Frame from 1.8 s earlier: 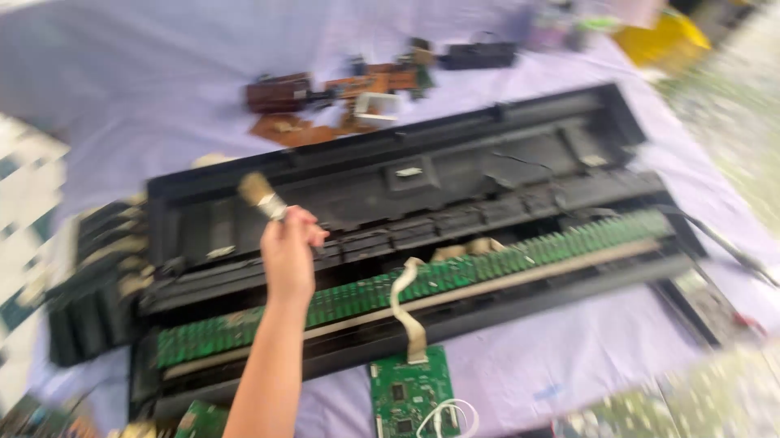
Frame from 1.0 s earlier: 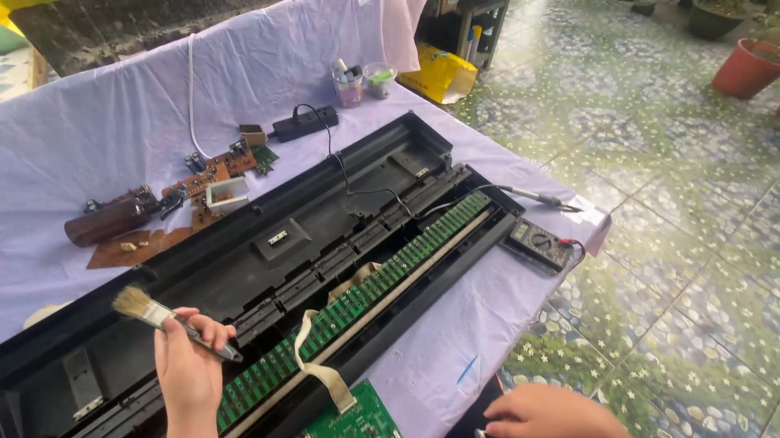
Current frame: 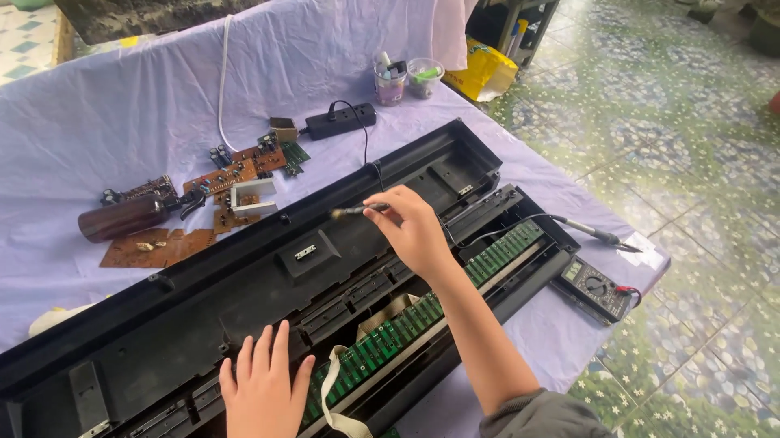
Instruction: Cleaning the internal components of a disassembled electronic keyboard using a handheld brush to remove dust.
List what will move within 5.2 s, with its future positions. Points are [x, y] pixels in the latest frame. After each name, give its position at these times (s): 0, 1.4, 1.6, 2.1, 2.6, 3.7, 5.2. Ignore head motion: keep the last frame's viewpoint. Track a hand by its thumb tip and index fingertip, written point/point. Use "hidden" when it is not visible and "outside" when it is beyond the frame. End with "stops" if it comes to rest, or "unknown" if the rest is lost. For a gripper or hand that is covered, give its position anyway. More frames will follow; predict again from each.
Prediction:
small paintbrush with black handle: [367, 209] [374, 213] [372, 205] [369, 214] [389, 208] [394, 198] [395, 196]
left hand: [312, 360]/[283, 326] [308, 362]/[269, 341] stops
right hand: [368, 214]/[362, 207] [371, 214]/[364, 211] [372, 210]/[366, 206] [378, 203]/[373, 204] [390, 197]/[384, 201] [397, 189]/[393, 191] [396, 189]/[389, 185]

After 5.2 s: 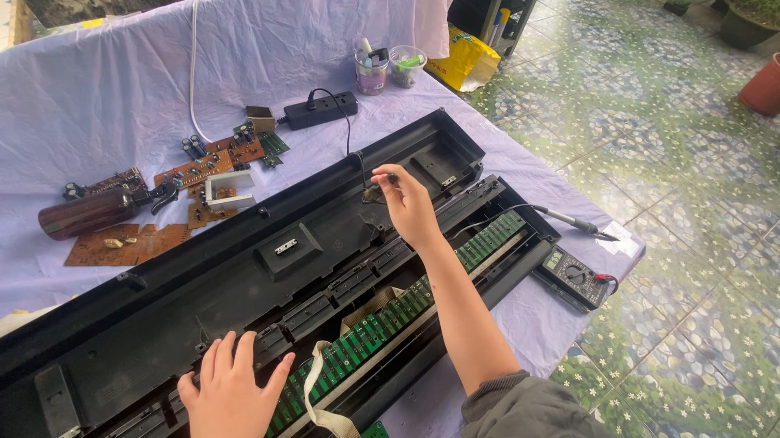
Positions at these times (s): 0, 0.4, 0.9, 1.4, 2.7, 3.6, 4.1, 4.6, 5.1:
small paintbrush with black handle: [379, 187] [368, 194] [387, 181] [388, 186] [369, 202] [357, 224] [362, 212] [361, 208] [395, 200]
right hand: [381, 180]/[373, 176] [375, 186]/[366, 179] [384, 183]/[377, 175] [386, 179]/[380, 173] [369, 189]/[360, 181] [353, 210]/[346, 208] [359, 203]/[352, 203] [357, 205]/[349, 204] [395, 185]/[389, 189]

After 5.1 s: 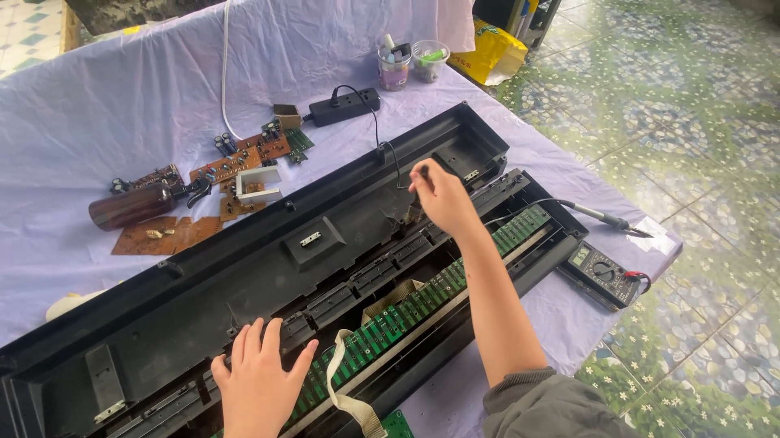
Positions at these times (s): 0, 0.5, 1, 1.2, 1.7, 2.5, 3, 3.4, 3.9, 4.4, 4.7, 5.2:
small paintbrush with black handle: [416, 195] [475, 169] [485, 167] [486, 168] [467, 162] [475, 140] [472, 137] [468, 147] [462, 142] [441, 146] [450, 141] [451, 145]
right hand: [415, 180]/[409, 184] [494, 147]/[485, 148] [496, 151]/[488, 155] [500, 150]/[491, 153] [468, 147]/[462, 152] [473, 131]/[469, 132] [471, 132]/[467, 132] [469, 133]/[464, 134] [461, 131]/[457, 134] [450, 133]/[444, 136] stops

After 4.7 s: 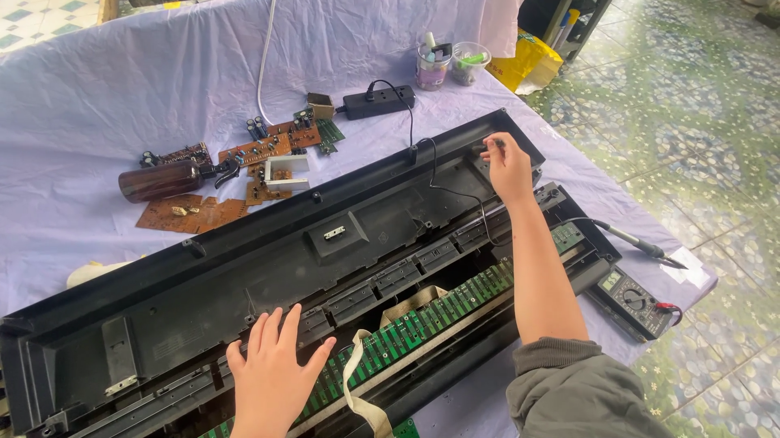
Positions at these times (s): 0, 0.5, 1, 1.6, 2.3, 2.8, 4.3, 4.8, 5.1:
small paintbrush with black handle: [489, 147] [489, 152] [487, 152] [488, 159] [504, 142] [512, 144] [501, 147] [488, 139] [511, 135]
right hand: [494, 139]/[488, 143] [494, 138]/[489, 141] [491, 141]/[485, 141] [494, 138]/[487, 141] [504, 137]/[499, 127] [515, 133]/[508, 130] [497, 146]/[491, 135] [507, 133]/[499, 128] [513, 135]/[510, 122]

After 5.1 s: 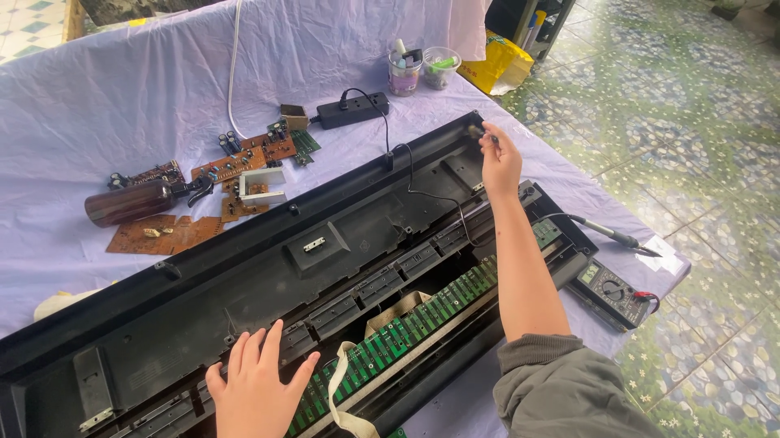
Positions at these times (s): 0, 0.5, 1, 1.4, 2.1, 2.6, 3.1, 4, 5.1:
small paintbrush with black handle: [484, 136] [469, 140] [462, 145] [470, 135] [470, 137] [483, 131] [475, 135] stops
right hand: [486, 136]/[482, 124] [481, 134]/[477, 127] [480, 133]/[477, 130] [475, 140]/[469, 133] [473, 140]/[470, 130] [479, 137]/[483, 124] [480, 135]/[477, 126] [482, 133]/[480, 125] [480, 136]/[476, 131]

